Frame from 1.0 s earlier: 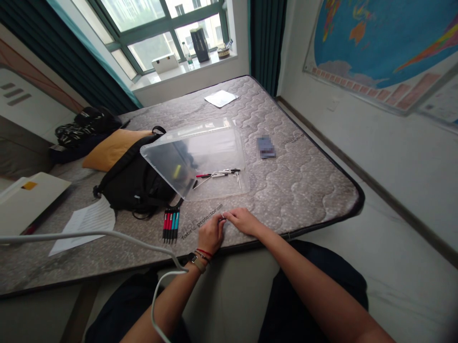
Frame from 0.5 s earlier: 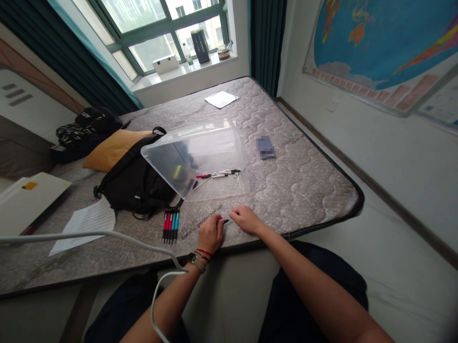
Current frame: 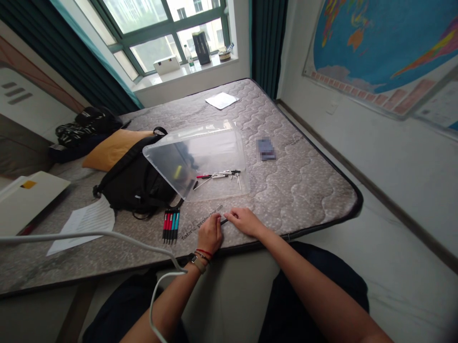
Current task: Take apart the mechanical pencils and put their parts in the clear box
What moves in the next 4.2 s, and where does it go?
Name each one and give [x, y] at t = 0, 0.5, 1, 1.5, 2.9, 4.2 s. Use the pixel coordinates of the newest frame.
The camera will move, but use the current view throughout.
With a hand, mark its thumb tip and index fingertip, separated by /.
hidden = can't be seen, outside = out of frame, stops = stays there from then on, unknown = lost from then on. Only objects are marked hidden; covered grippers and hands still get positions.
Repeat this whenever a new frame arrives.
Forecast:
left hand: [219, 220]/[221, 218] [225, 222]/[223, 219] [224, 222]/[224, 219] [225, 223]/[225, 223] stops
right hand: [226, 214]/[234, 222] [230, 209]/[237, 219] [229, 211]/[235, 219] [230, 214]/[234, 219] [226, 214]/[232, 219] [229, 217]/[230, 212]

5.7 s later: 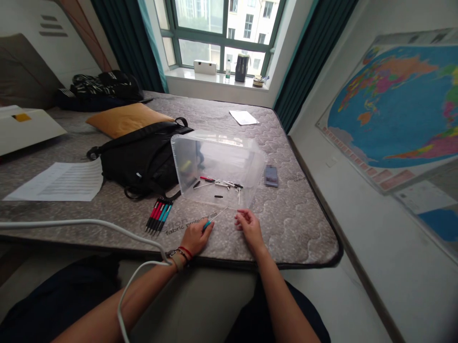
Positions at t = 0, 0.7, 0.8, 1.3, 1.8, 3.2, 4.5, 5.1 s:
teal mechanical pencil: [208, 224] [217, 228] [217, 229] [209, 221] [216, 224] [217, 229] [223, 221] [224, 229]
black pencil grip: [218, 196] [197, 185] stops
left hand: [213, 225]/[209, 232] [217, 234]/[222, 227] [216, 233]/[222, 227] [209, 224]/[212, 223] [214, 229]/[216, 227] [217, 234]/[221, 228] [217, 230]/[216, 221] [219, 233]/[219, 232]
right hand: [237, 215]/[238, 212] [221, 228]/[220, 228] [221, 228]/[220, 227] [224, 250]/[228, 255] [221, 226]/[218, 225] [219, 227]/[221, 237] [232, 218]/[228, 220] [230, 215]/[228, 224]

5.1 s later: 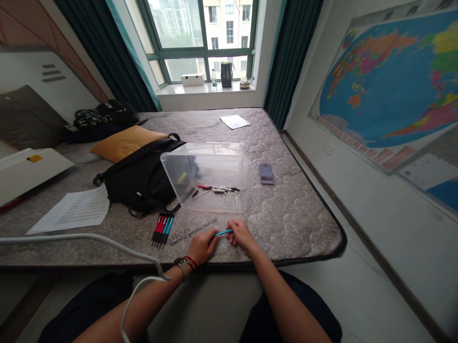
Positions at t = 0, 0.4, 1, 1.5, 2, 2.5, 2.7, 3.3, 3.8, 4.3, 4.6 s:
teal mechanical pencil: [224, 232] [223, 234] [204, 225] [199, 221] [211, 230] [209, 231] [206, 230] [203, 230] [209, 231] [197, 226] [201, 229]
left hand: [219, 237]/[220, 236] [216, 240]/[219, 238] [202, 230]/[201, 234] [209, 228]/[206, 229] [213, 234]/[212, 237] [214, 237]/[212, 239] [214, 236]/[211, 238] [213, 234]/[210, 235] [215, 236]/[213, 237] [208, 230]/[206, 230] [212, 234]/[209, 234]
right hand: [228, 218]/[227, 227] [225, 223]/[223, 234] [221, 231]/[220, 224] [220, 224]/[218, 218] [215, 234]/[212, 227] [215, 239]/[214, 238] [220, 236]/[219, 236] [229, 225]/[227, 224] [229, 227]/[227, 222] [223, 231]/[223, 229] [225, 224]/[224, 225]

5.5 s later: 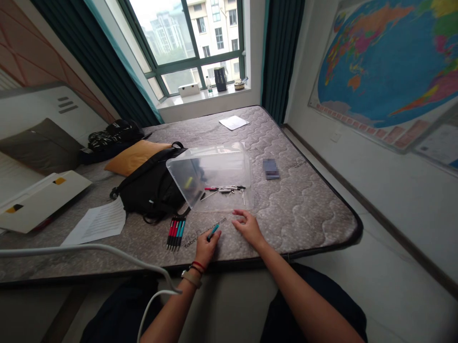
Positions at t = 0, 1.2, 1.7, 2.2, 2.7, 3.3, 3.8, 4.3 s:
teal mechanical pencil: [213, 232] [223, 230] [225, 226] [230, 226] [222, 230] [236, 196] stops
left hand: [220, 232]/[219, 241] [220, 229]/[220, 227] [224, 222]/[225, 219] [231, 227]/[237, 222] [221, 233]/[220, 229] [238, 202]/[232, 204] [200, 232]/[199, 235] [187, 232]/[182, 234]
right hand: [232, 221]/[233, 211] [227, 229]/[228, 230] [230, 223]/[227, 229] [230, 225]/[227, 228] [228, 225]/[230, 226] [228, 229]/[228, 230] stops

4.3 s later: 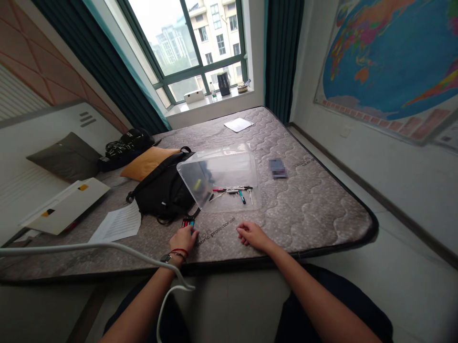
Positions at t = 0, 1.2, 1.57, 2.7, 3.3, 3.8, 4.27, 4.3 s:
teal mechanical pencil: [192, 225] [234, 234] [239, 228] [237, 232] [237, 234] [234, 236] stops
left hand: [198, 231]/[194, 234] [235, 240]/[232, 233] [233, 233]/[233, 238] [235, 239]/[237, 237] [232, 238]/[232, 250] [232, 242]/[231, 244] [232, 244]/[229, 240] [233, 245]/[230, 241]
right hand: [238, 230]/[238, 232] [238, 225]/[242, 237] [239, 225]/[243, 235] [237, 227]/[241, 238] [234, 232]/[240, 241] stops

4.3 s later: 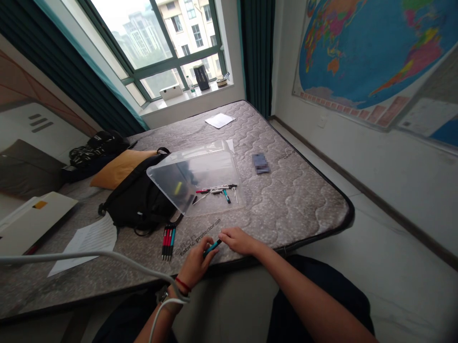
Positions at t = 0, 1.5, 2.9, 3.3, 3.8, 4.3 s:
teal mechanical pencil: [213, 247] [211, 254] [230, 226] [232, 224] [228, 229] [227, 231]
left hand: [217, 250]/[214, 246] [218, 253]/[218, 247] [219, 239]/[218, 244] [220, 236]/[221, 239] [214, 237]/[215, 256] [219, 248]/[216, 258]
right hand: [220, 236]/[226, 245] [215, 246]/[224, 254] [217, 230]/[225, 243] [219, 227]/[228, 241] [216, 233]/[223, 244] [216, 232]/[224, 243]

